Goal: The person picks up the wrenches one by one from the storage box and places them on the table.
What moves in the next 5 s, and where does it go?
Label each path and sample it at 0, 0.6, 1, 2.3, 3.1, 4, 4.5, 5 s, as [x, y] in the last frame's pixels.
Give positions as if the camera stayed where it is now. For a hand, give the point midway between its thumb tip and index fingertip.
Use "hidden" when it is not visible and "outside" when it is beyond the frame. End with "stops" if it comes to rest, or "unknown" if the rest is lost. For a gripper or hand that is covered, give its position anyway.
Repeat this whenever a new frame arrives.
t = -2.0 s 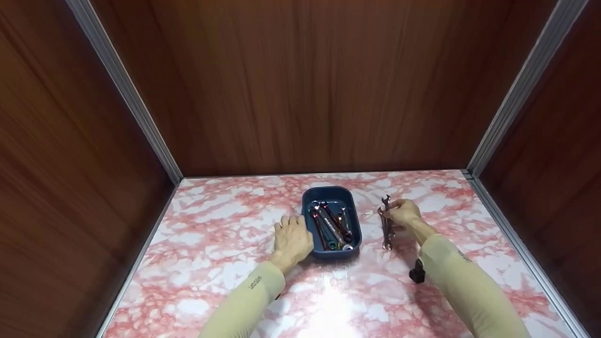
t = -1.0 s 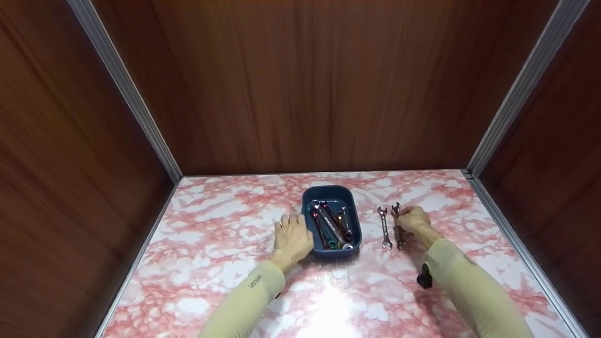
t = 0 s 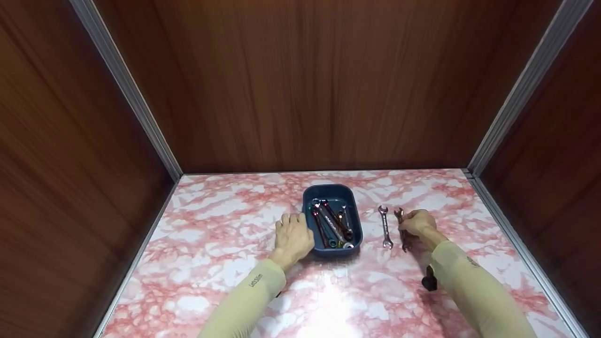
right hand: [405, 223] [407, 224] [407, 222] [398, 214] [383, 207] [359, 200] [348, 198] [339, 204]

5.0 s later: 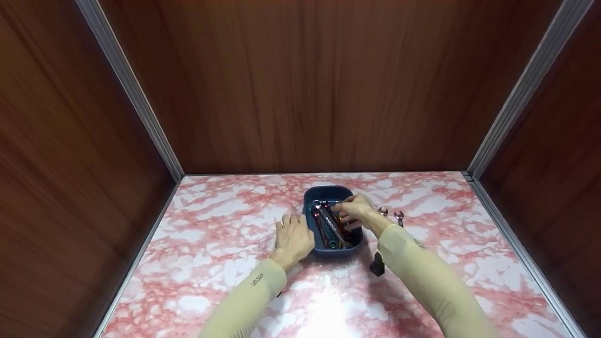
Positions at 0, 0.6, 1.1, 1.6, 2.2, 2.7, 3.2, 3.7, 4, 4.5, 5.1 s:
red combination wrench with ring end: [321, 231] [321, 231] [321, 231] [323, 231] [323, 230] [326, 228] [330, 227] [332, 226] [334, 225] [337, 222] [344, 219]
right hand: [340, 205] [331, 212] [328, 219] [331, 219] [328, 219] [328, 220] [334, 220] [335, 219] [337, 213] [339, 209] [345, 206]

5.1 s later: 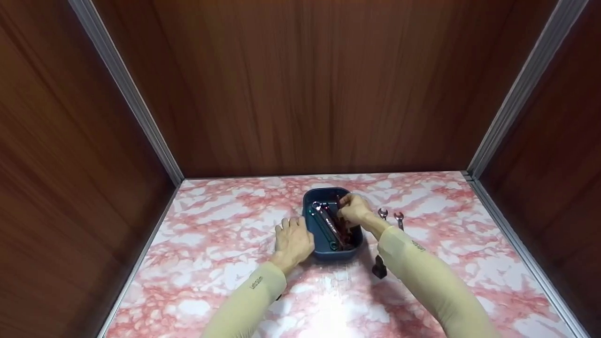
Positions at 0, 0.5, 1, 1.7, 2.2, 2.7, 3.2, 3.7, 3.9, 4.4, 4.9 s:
red combination wrench with ring end: [344, 221] [352, 216] [358, 216] [370, 215] [379, 219] [388, 222] [397, 227] [406, 231] [411, 232] [417, 235] [419, 234]
right hand: [344, 208] [353, 207] [360, 207] [370, 206] [379, 209] [388, 211] [398, 216] [409, 219] [414, 220] [422, 224] [422, 227]

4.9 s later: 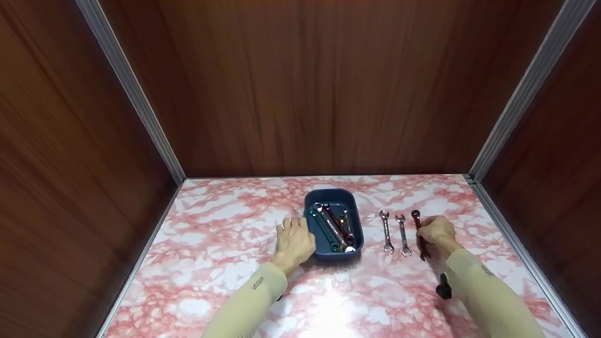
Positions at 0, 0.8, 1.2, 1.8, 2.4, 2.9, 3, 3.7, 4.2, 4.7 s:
right hand: [424, 229] [425, 226] [419, 222] [407, 217] [397, 215] [389, 211] [387, 212] [368, 206] [353, 204] [342, 211]

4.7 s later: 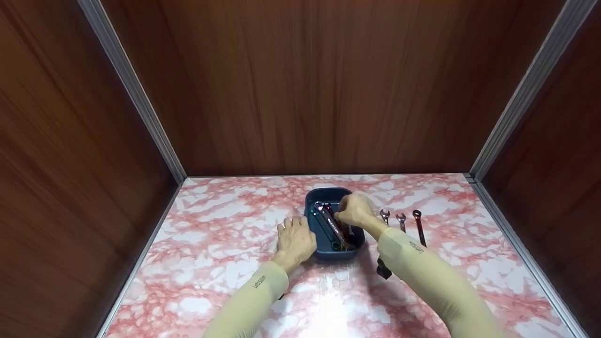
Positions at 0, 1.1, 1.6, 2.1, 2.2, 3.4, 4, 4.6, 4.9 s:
red double open-ended wrench: [339, 223] [336, 221] [336, 223] [336, 221] [336, 221] [341, 218] [349, 213] [358, 212] [362, 212]
right hand: [343, 210] [343, 217] [344, 218] [341, 220] [341, 220] [344, 211] [350, 209] [361, 209] [365, 209]

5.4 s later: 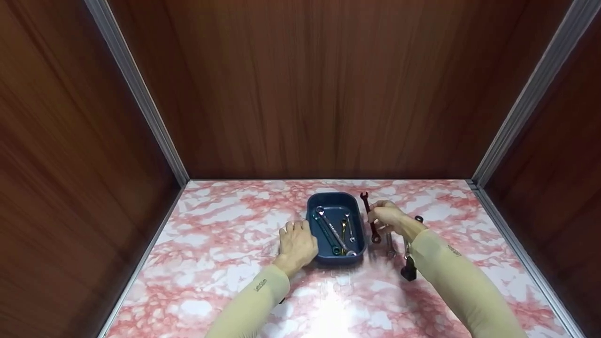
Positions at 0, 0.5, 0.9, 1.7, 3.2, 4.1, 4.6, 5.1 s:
red double open-ended wrench: [370, 218] [383, 220] [391, 221] [407, 226] [438, 239] stops
right hand: [373, 214] [384, 215] [392, 217] [409, 222] [442, 235] [446, 243] [447, 245] [440, 231]

